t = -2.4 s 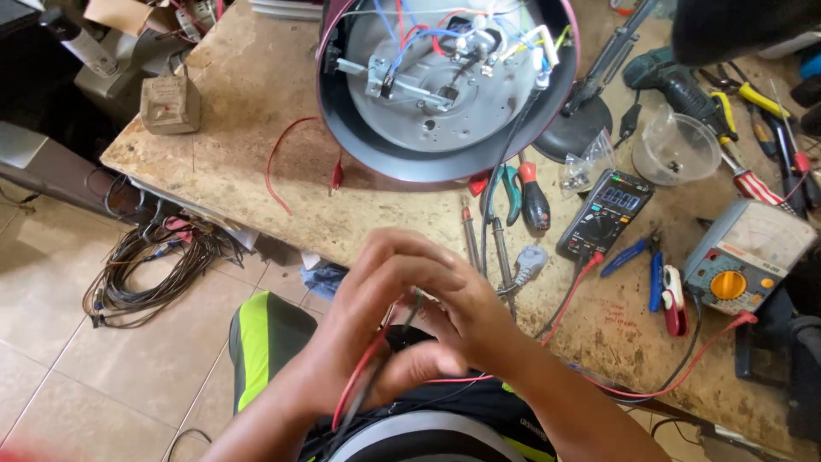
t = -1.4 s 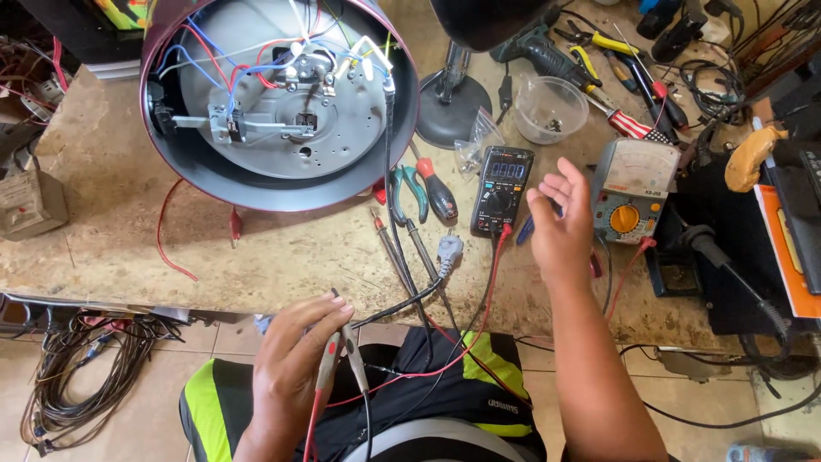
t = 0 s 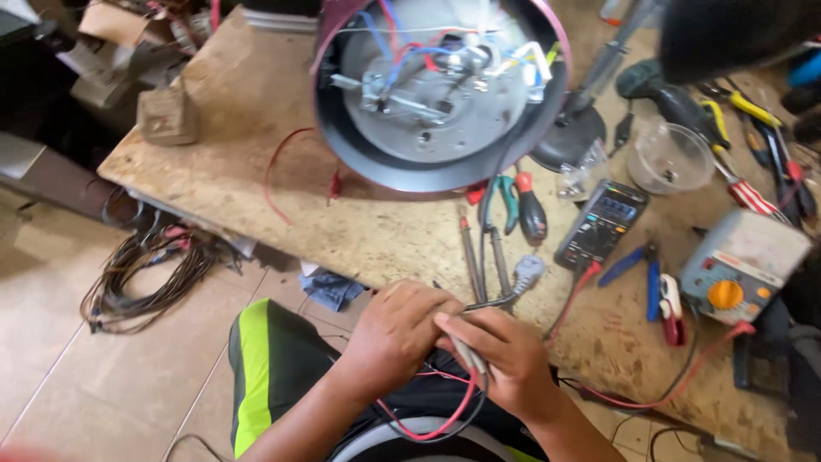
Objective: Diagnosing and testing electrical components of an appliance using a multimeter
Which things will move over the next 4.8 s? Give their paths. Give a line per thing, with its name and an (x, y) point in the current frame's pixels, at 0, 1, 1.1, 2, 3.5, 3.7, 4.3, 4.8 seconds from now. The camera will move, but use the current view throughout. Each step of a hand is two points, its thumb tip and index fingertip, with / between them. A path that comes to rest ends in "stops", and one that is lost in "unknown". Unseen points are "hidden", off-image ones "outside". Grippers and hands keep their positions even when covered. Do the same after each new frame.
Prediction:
red-tipped multimeter probe: (462, 349) hidden hidden (525, 264) (541, 261) (542, 270) (536, 258) (527, 257)
black-tipped multimeter probe: (475, 354) hidden hidden (544, 258) (555, 240) (554, 242) (549, 233) (540, 241)
grey power plug with black cord: (529, 269) (529, 269) (524, 270) (164, 255) (208, 244) (208, 244) (210, 241) (211, 237)
left hand: (449, 326)/(460, 304) (475, 330)/(482, 301) (500, 309)/(506, 300) (152, 275)/(154, 266) (197, 258)/(194, 250) (199, 257)/(193, 249) (198, 255)/(198, 243) (198, 252)/(202, 239)

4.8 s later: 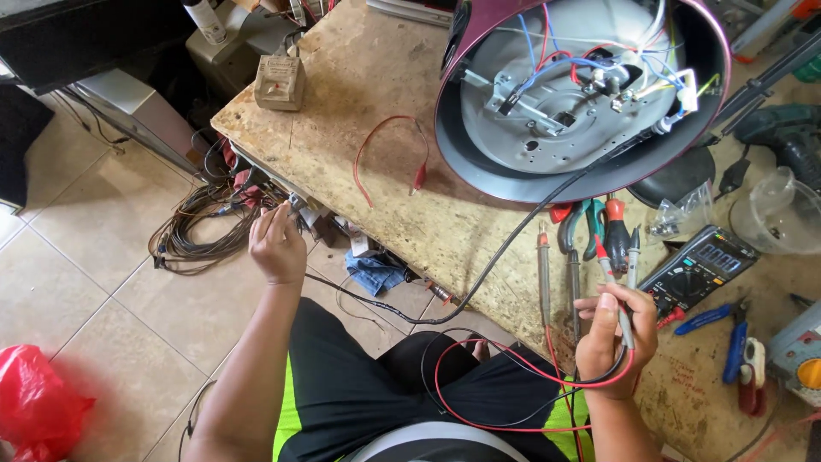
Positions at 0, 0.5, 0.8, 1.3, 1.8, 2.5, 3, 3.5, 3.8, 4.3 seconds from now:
red-tipped multimeter probe: (613, 289) (595, 315) (546, 310) (515, 333) (460, 251) (471, 247) (471, 256) (469, 256) (468, 258) (462, 254)
black-tipped multimeter probe: (632, 276) (614, 311) (566, 302) (530, 319) (584, 268) (606, 234) (665, 203) (672, 187) (671, 185) (669, 179)
left hand: (281, 215)/(287, 204) (312, 233)/(287, 224) (506, 313)/(517, 309) (497, 322)/(515, 311) (486, 240)/(480, 228) (492, 239)/(489, 226) (489, 243)/(493, 234) (486, 248)/(487, 231) (487, 247)/(486, 232) (485, 242)/(478, 225)
right hand: (612, 300)/(610, 291) (589, 316)/(586, 300) (536, 345)/(541, 331) (504, 350)/(512, 338) (570, 308)/(588, 298) (603, 258)/(596, 230) (664, 234)/(664, 206) (676, 219)/(682, 197) (675, 216)/(683, 193) (676, 208)/(680, 188)

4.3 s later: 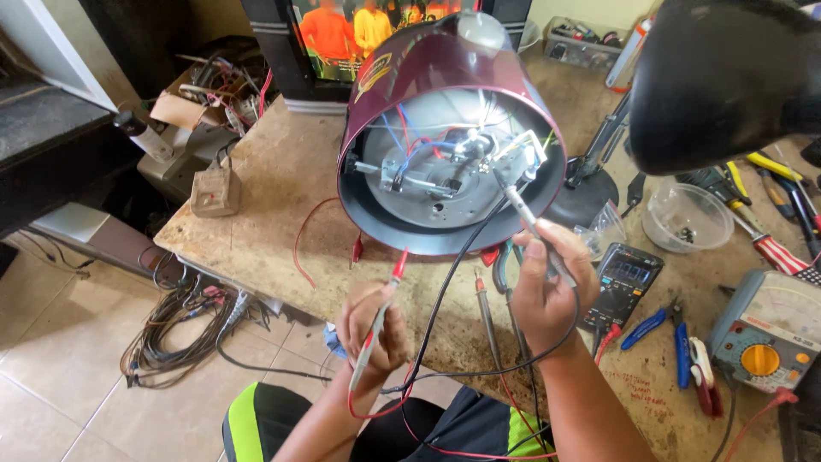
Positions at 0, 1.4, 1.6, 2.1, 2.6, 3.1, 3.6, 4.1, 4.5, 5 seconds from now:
red-tipped multimeter probe: (378, 321) (361, 117) (366, 108) (387, 94) (403, 93) (416, 96) (411, 94) stops
black-tipped multimeter probe: (529, 221) (526, 203) (529, 202) (527, 192) (524, 190) (526, 201) stops
left hand: (397, 306)/(388, 291) (381, 112)/(378, 104) (372, 111)/(380, 87) (393, 96)/(397, 79) (409, 90)/(416, 69) (423, 92)/(430, 71) (410, 98)/(417, 79) (405, 106)/(411, 86) stops
right hand: (540, 244)/(541, 226) (535, 225)/(538, 208) (537, 220)/(536, 204) (535, 208)/(533, 193) (531, 213)/(533, 197) (529, 221)/(531, 203) (528, 223)/(530, 205) (527, 224)/(531, 206) (523, 225)/(525, 207) (519, 222)/(523, 208)

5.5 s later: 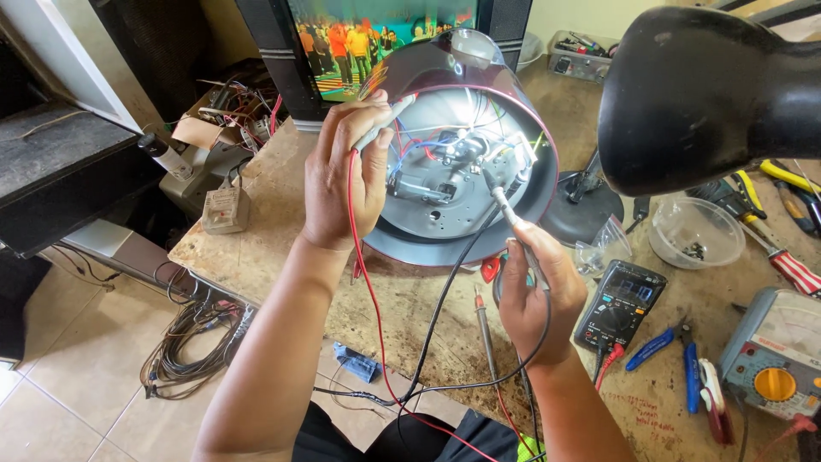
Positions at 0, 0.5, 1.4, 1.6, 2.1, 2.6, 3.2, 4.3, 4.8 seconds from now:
maroon rice cooker: (449, 151) (447, 151) (449, 150) (451, 147) (449, 149) (451, 146) (453, 146) (478, 148) (478, 144)
red-tipped multimeter probe: (382, 123) (390, 115) (393, 99) (392, 97) (391, 97) (391, 97) (397, 105) (414, 99) (408, 99)
black-tipped multimeter probe: (513, 222) (512, 213) (511, 198) (512, 198) (510, 199) (513, 203) stops
left hand: (384, 132)/(387, 118) (390, 128)/(392, 112) (397, 106)/(399, 93) (396, 103)/(396, 91) (389, 106)/(391, 91) (390, 107)/(392, 92) (407, 108)/(404, 94) (415, 99)/(411, 87) (410, 95)/(410, 89)
right hand: (513, 242)/(517, 228) (514, 236)/(518, 225) (518, 216)/(516, 202) (517, 220)/(517, 204) (516, 225)/(518, 207) (514, 225)/(516, 209) (516, 229)/(518, 213) stops

